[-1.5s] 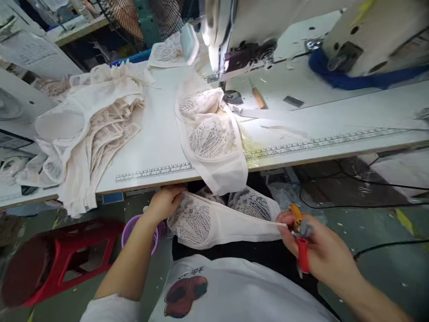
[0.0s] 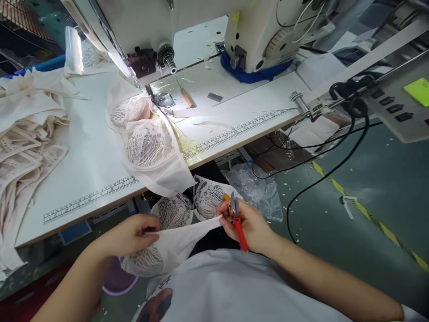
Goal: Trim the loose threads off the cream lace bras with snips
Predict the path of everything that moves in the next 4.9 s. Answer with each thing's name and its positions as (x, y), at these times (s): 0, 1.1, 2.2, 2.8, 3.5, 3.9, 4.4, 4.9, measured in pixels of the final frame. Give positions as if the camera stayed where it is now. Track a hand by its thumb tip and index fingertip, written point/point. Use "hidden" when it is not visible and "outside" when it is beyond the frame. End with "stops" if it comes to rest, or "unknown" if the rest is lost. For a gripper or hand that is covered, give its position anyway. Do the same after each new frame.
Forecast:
red and orange handled scissors: (236, 219) (239, 225) (234, 223) (234, 224) (246, 219) (236, 224) (267, 213) (296, 178)
cream lace bra: (178, 237) (193, 227) (192, 225) (194, 226) (198, 225) (199, 222) (166, 241) (193, 237)
left hand: (158, 235)/(153, 244) (202, 216)/(201, 220) (196, 212)/(199, 210) (197, 211)/(198, 210) (199, 212)/(198, 213) (204, 222)/(197, 200) (75, 277)/(75, 258) (156, 238)/(164, 221)
right hand: (220, 222)/(227, 218) (225, 243)/(238, 227) (222, 242)/(234, 224) (223, 239)/(237, 228) (226, 226)/(235, 213) (223, 222)/(234, 224) (238, 227)/(243, 224) (254, 180)/(254, 171)

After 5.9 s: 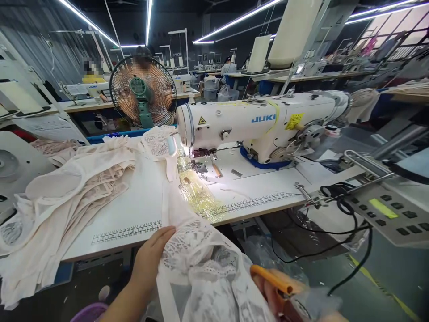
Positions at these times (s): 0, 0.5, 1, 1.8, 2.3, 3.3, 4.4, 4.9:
red and orange handled scissors: (262, 267) (235, 273) (221, 318) (204, 273) (209, 262) (247, 274) (254, 312) (261, 289)
cream lace bra: (204, 268) (181, 296) (181, 300) (196, 319) (197, 318) (200, 319) (219, 312) (228, 308)

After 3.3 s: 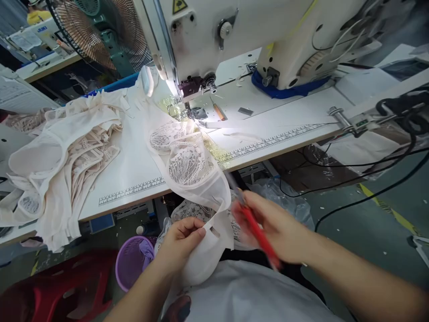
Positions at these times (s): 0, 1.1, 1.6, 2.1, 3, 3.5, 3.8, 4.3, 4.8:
red and orange handled scissors: (249, 217) (256, 243) (264, 226) (273, 209) (232, 238) (229, 274) (230, 274) (232, 272) (233, 252)
cream lace bra: (206, 249) (223, 245) (227, 244) (224, 230) (201, 240) (198, 240) (199, 241) (200, 239) (199, 236)
left hand: (209, 229)/(207, 235) (222, 236)/(222, 243) (223, 254)/(224, 242) (196, 232)/(195, 237) (176, 250)/(180, 238) (175, 238)/(173, 243) (173, 243)/(174, 242) (163, 256)/(169, 228) (161, 244)/(169, 244)
right hand: (232, 237)/(242, 226) (242, 258)/(259, 249) unknown

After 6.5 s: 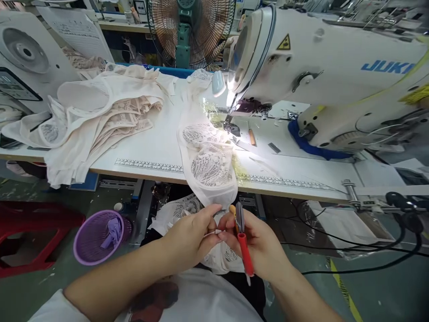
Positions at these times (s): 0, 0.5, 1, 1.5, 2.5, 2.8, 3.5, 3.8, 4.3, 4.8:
red and orange handled scissors: (241, 237) (246, 221) (229, 248) (218, 246) (232, 256) (244, 252) (261, 227) (256, 247) (254, 253) (251, 253)
cream lace bra: (218, 250) (218, 250) (207, 232) (202, 232) (202, 238) (214, 237) (228, 241) (224, 240) stops
left hand: (219, 235)/(225, 211) (220, 235)/(212, 244) (200, 204)/(194, 214) (195, 206)/(193, 213) (195, 216)/(192, 222) (212, 219)/(205, 226) (237, 232)/(233, 237) (234, 228)/(230, 231) (234, 227)/(225, 230) (229, 225)/(220, 228)
right hand: (221, 234)/(228, 234) (221, 225)/(230, 225) (208, 254)/(218, 238) (212, 244)/(220, 248) (213, 254)/(222, 256) (226, 249)/(229, 250) (241, 223)/(243, 224) (263, 264)/(253, 259) (244, 269)/(264, 267) (238, 253)/(259, 263)

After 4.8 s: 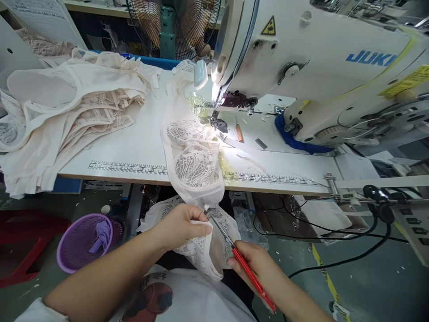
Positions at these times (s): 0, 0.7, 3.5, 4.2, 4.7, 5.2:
red and orange handled scissors: (237, 255) (216, 258) (248, 222) (222, 222) (228, 201) (187, 228)
cream lace bra: (209, 246) (175, 245) (187, 231) hidden hidden hidden
cream lace bra: (193, 161) (193, 161) (193, 161) (177, 187) hidden hidden
left hand: (214, 230)/(205, 233) (140, 224)/(136, 224) (122, 215)/(126, 199) (153, 183)/(172, 167) unknown
right hand: (225, 257)/(245, 265) (205, 255)/(211, 256) (241, 222)/(252, 227) (198, 243)/(218, 237) (221, 206)/(221, 203) (191, 239)/(194, 235)

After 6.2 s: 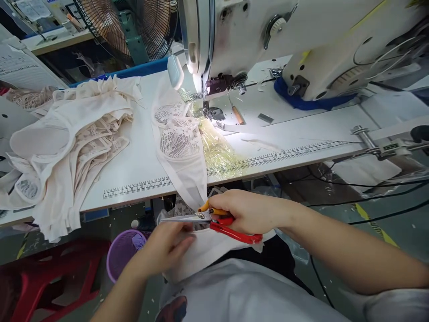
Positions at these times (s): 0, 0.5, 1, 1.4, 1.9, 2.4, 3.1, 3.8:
red and orange handled scissors: (214, 219) (213, 210) (210, 209) (207, 210) (253, 217) (244, 247) (248, 238) hidden
cream lace bra: (201, 246) (213, 249) (211, 244) (210, 244) (210, 243) (215, 245) (217, 243) (221, 227)
left hand: (189, 237)/(193, 231) (211, 229)/(205, 229) (215, 222)/(209, 224) (215, 223)/(213, 217) (210, 223)/(208, 230) (215, 224)/(208, 233) (217, 228)/(212, 237) (189, 230)/(192, 232)
right hand: (225, 225)/(230, 219) (223, 219)/(229, 212) (224, 216)/(226, 209) (220, 219)/(225, 211) (232, 229)/(243, 219) (240, 265)/(254, 256) (232, 250)/(252, 242) unknown

